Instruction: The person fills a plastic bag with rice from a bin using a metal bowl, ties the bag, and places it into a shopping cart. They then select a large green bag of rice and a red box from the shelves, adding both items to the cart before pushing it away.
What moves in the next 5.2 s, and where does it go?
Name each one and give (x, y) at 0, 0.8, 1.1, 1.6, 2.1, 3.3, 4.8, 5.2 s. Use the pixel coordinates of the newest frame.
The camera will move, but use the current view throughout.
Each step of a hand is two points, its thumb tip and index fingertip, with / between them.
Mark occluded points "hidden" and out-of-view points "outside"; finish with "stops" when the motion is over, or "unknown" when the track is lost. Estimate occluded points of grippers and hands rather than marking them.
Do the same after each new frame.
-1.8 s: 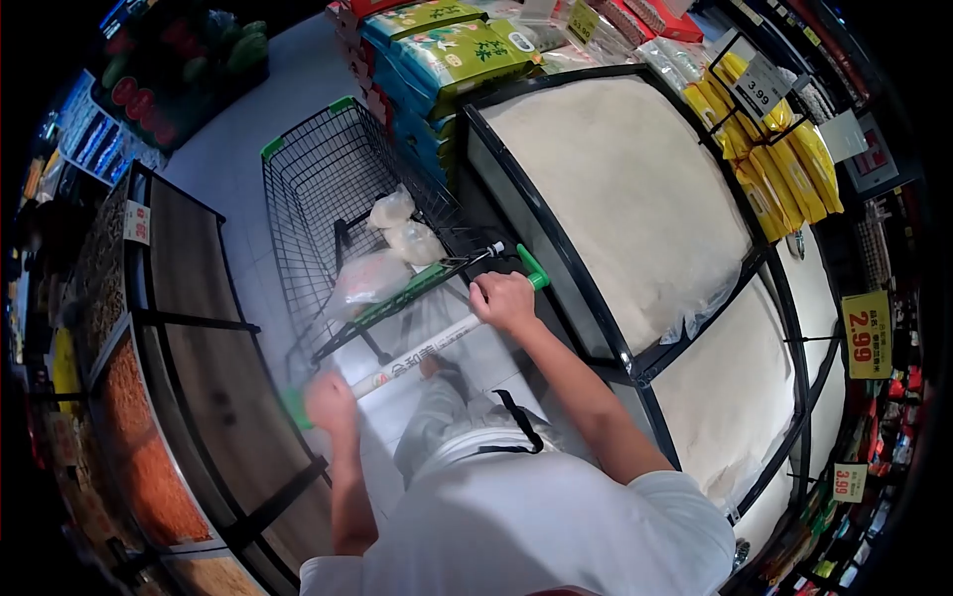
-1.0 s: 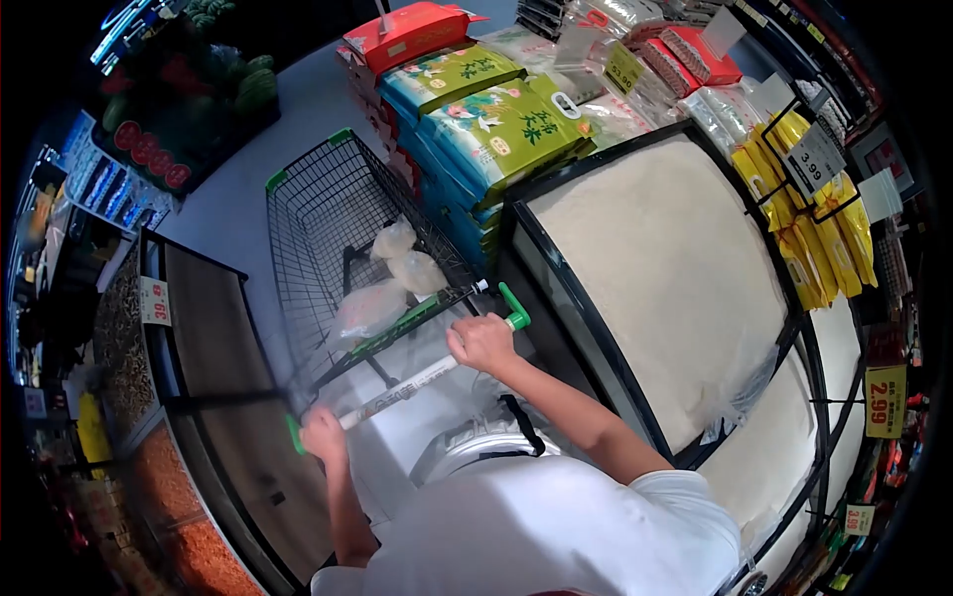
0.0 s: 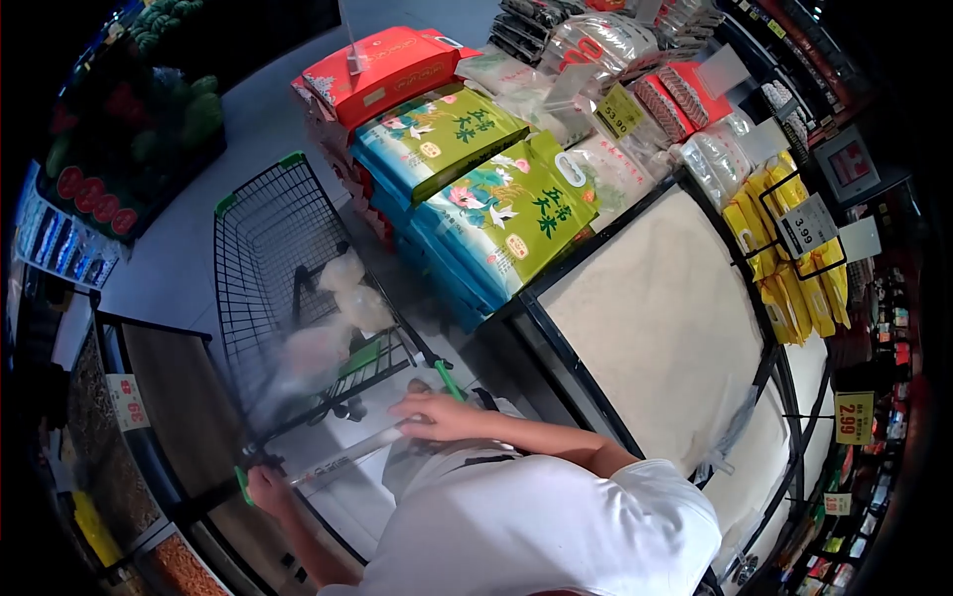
wire shopping cart with green trim: (307, 310) (302, 292) (300, 295) (300, 295) (300, 295) (300, 295) (280, 270) (264, 251)
green bag of rice: (503, 218) (501, 226) (506, 236) (509, 219) (513, 221) (275, 298) (256, 269) (244, 251)
left hand: (264, 468)/(268, 474) (276, 379)/(257, 373) (452, 238)/(432, 253) (438, 235)/(458, 241) (366, 248)/(418, 248) (231, 316)/(247, 294) (235, 397)/(219, 379) (217, 366)/(203, 351)
right hand: (406, 433)/(393, 416) (566, 171)/(586, 160) (561, 164)/(572, 162) (559, 147)/(565, 159) (613, 106)/(570, 115) (244, 319)/(249, 318) (337, 353)/(354, 358) (310, 313)/(327, 320)

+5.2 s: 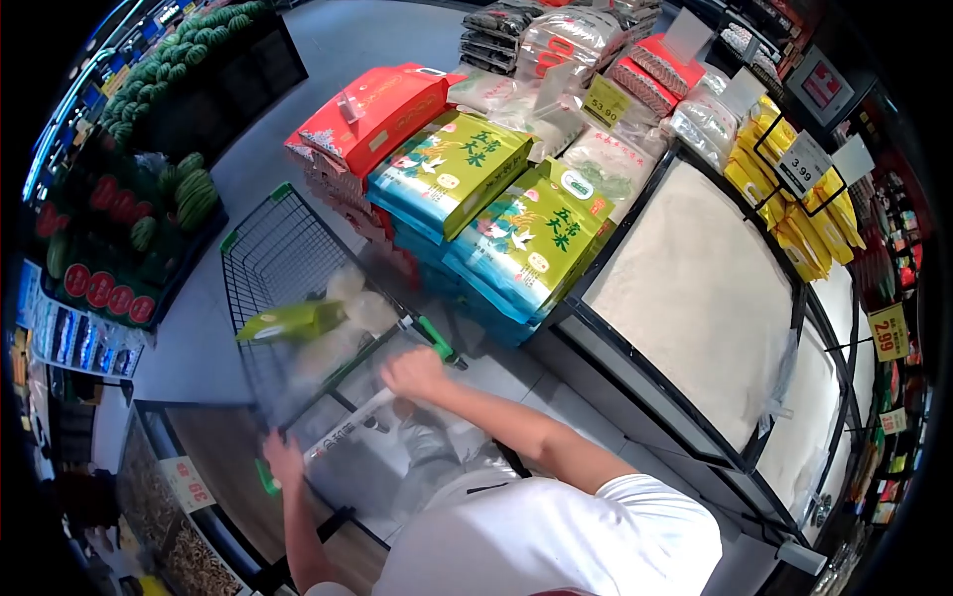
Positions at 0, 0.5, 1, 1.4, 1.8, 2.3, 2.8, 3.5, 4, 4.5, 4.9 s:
wire shopping cart with green trim: (313, 317) (280, 281) (254, 259) (239, 242) (235, 213) (238, 184) (257, 150) (299, 109) (315, 94) (336, 86) (350, 77)
green bag of rice: (292, 322) (266, 293) (247, 270) (238, 252) (231, 225) (235, 192) (255, 154) (298, 115) (314, 101) (335, 89) (352, 79)
left hand: (293, 437)/(275, 426) (247, 390)/(234, 380) (212, 344)/(204, 340) (194, 316)/(189, 312) (171, 284)/(172, 285) (163, 244)/(163, 249) (173, 189)/(173, 193) (214, 131)/(212, 135) (230, 113)/(231, 116) (250, 91)/(251, 93) (266, 74)/(266, 77)
right hand: (384, 367)/(401, 370) (323, 324)/(338, 329) (278, 282)/(293, 287) (254, 263)/(267, 269) (221, 251)/(235, 253) (206, 233)/(215, 226) (199, 195)/(208, 192) (232, 147)/(241, 146) (234, 125)/(242, 124) (245, 104)/(256, 103) (256, 87)/(266, 90)

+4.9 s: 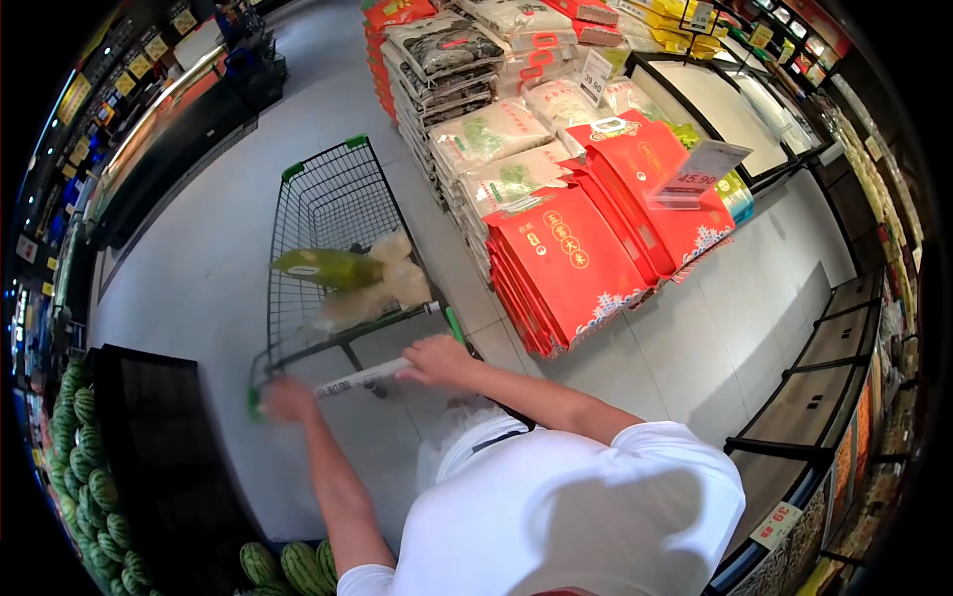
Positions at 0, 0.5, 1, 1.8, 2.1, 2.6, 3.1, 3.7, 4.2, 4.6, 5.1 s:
wire shopping cart with green trim: (343, 261) (348, 234) (347, 237) (342, 260) (347, 246) (341, 241) stops
green bag of rice: (328, 268) (335, 242) (332, 242) (323, 261) (324, 251) stops
red box-shaped rice package: (566, 256) (566, 256) (566, 256) (554, 255) (546, 229) (569, 236) (568, 260) (556, 274) (453, 239) (314, 184) (300, 161)
left hand: (281, 378)/(283, 381) (272, 337)/(268, 338) (261, 327)/(260, 332) (251, 341)/(250, 338) (260, 286)/(253, 274) (553, 205)/(546, 193) (550, 215)/(541, 215) (516, 242)/(513, 248) (390, 212)/(395, 219) (252, 176)/(255, 183) (263, 131)/(269, 133)
right hand: (400, 377)/(417, 360) (393, 344)/(390, 325) (504, 220)/(505, 212) (500, 204)/(512, 208) (507, 177)/(514, 183) (555, 217)/(561, 202) (624, 308)/(614, 308) (627, 317)/(606, 313) (557, 227)/(530, 238) (383, 150)/(372, 177) (339, 155)/(332, 176)

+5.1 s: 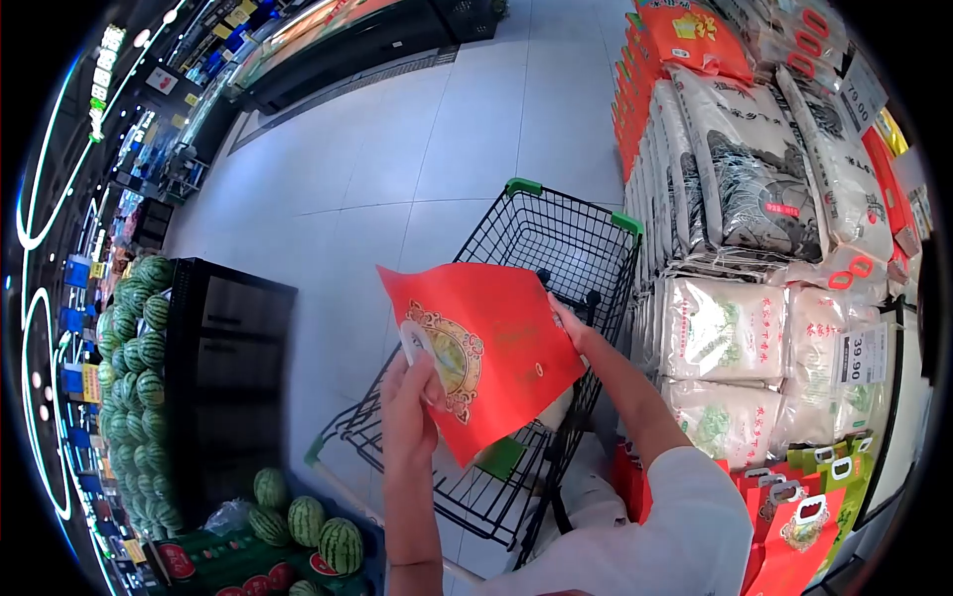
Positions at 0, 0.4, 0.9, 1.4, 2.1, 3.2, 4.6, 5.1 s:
wire shopping cart with green trim: (499, 365) (499, 365) (499, 365) (499, 365) (484, 376) (485, 304) (471, 121) (470, 85)
green bag of rice: (485, 312) (485, 312) (485, 312) (485, 312) (481, 329) (485, 264) (468, 131) (472, 96)
red box-shaped rice package: (484, 355) (491, 286) (493, 304) (495, 324) (473, 406) (458, 349) (436, 78) (438, 42)
left hand: (423, 355)/(434, 356) (459, 264)/(462, 273) (453, 301)/(458, 308) (438, 362)/(419, 341) (375, 505)/(374, 500) (418, 419)/(409, 417) (397, 162)/(394, 173) (397, 109)/(393, 121)
right hand: (550, 290)/(526, 306) (544, 250)/(530, 270) (521, 290)/(521, 296) (555, 320)/(557, 303) (532, 484)/(549, 459) (521, 463)/(536, 464) (499, 170)/(510, 183) (476, 118)/(486, 130)

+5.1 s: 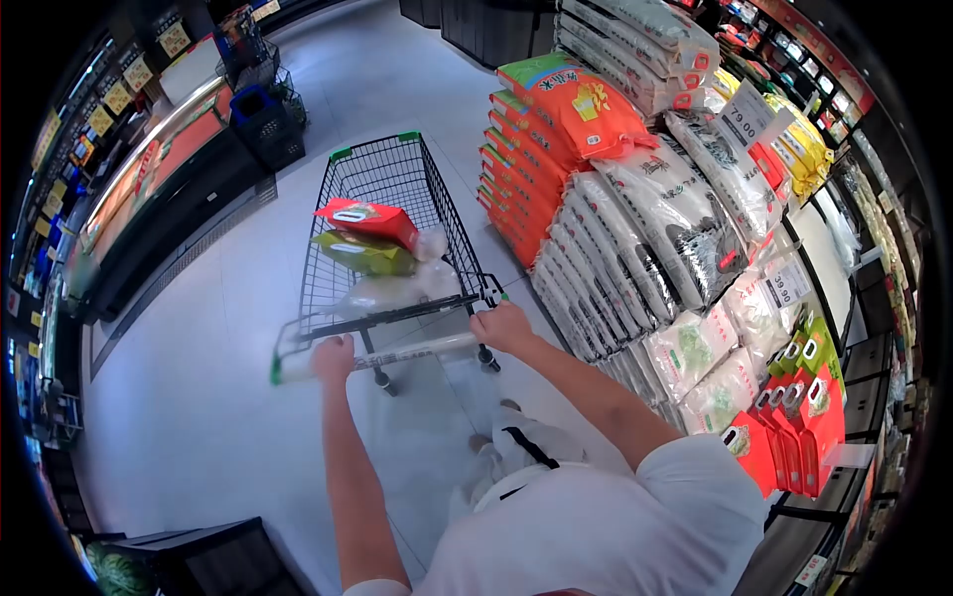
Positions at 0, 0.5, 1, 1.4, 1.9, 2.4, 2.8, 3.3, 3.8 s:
wire shopping cart with green trim: (381, 250) (367, 184) (367, 139) (369, 110) (381, 81) (409, 59) (409, 43) (433, 31) (460, 18)
green bag of rice: (363, 253) (353, 184) (353, 136) (357, 108) (371, 76) (400, 53) (400, 37) (426, 25) (452, 13)
red box-shaped rice package: (369, 222) (362, 156) (362, 112) (367, 89) (381, 60) (410, 40) (410, 25) (436, 15) (463, 4)
left hand: (346, 335)/(342, 349) (320, 262)/(315, 280) (309, 201)/(303, 215) (308, 161)/(300, 174) (328, 115)/(322, 125) (362, 82)/(356, 91) (358, 65)/(354, 74) (383, 45)/(377, 52) (415, 27)/(409, 34)
right hand: (476, 319)/(487, 327) (430, 258)/(440, 269) (395, 207)/(403, 218) (371, 172)/(379, 183) (374, 130)/(380, 140) (404, 100)/(407, 109) (387, 75)/(392, 83) (411, 55)/(413, 65) (441, 39)/(441, 45)

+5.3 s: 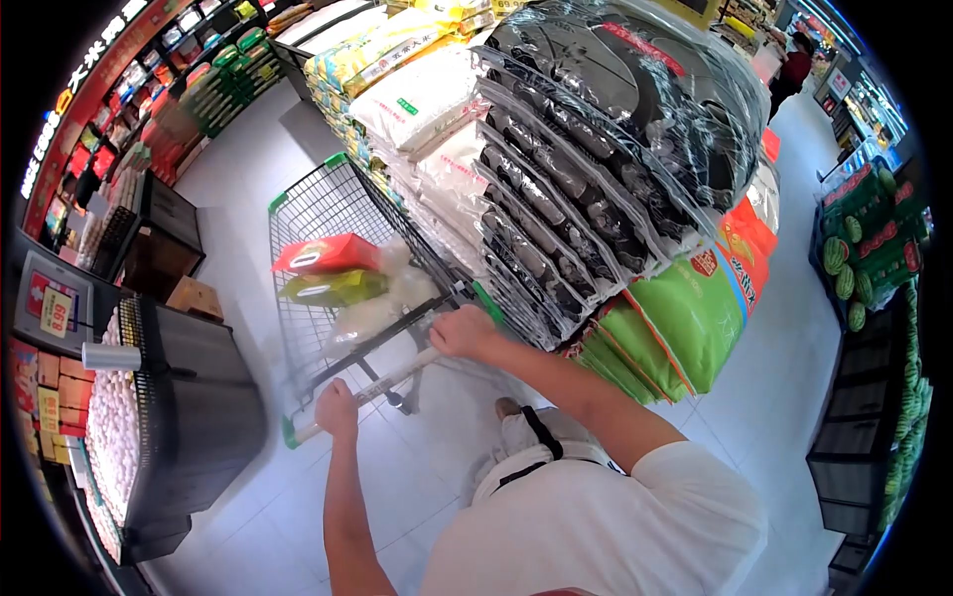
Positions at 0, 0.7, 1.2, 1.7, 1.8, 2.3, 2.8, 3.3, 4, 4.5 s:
wire shopping cart with green trim: (357, 283) (321, 212) (284, 174) (265, 154) (263, 147) (253, 121) (245, 110) (236, 106) (233, 93) (234, 80)
green bag of rice: (334, 289) (303, 214) (271, 174) (254, 152) (252, 147) (245, 123) (237, 112) (229, 108) (227, 95) (229, 81)
red box-shaped rice package: (328, 255) (301, 188) (272, 154) (255, 135) (253, 130) (246, 109) (238, 100) (230, 96) (229, 84) (231, 73)
left hand: (335, 379)/(341, 394) (292, 288)/(295, 307) (270, 234)/(271, 256) (256, 204)/(256, 224) (254, 197)/(253, 217) (241, 163)/(238, 180) (231, 148)/(228, 161) (223, 155)/(226, 153) (220, 135)/(221, 134) (224, 108)/(222, 116)
right hand: (433, 332)/(448, 335) (372, 243)/(388, 249) (328, 190)/(344, 196) (301, 156)/(315, 161) (298, 150)/(311, 155) (280, 127)/(291, 130) (266, 114)/(274, 116) (251, 106)/(260, 109) (246, 92)/(253, 94) (248, 79)/(253, 80)

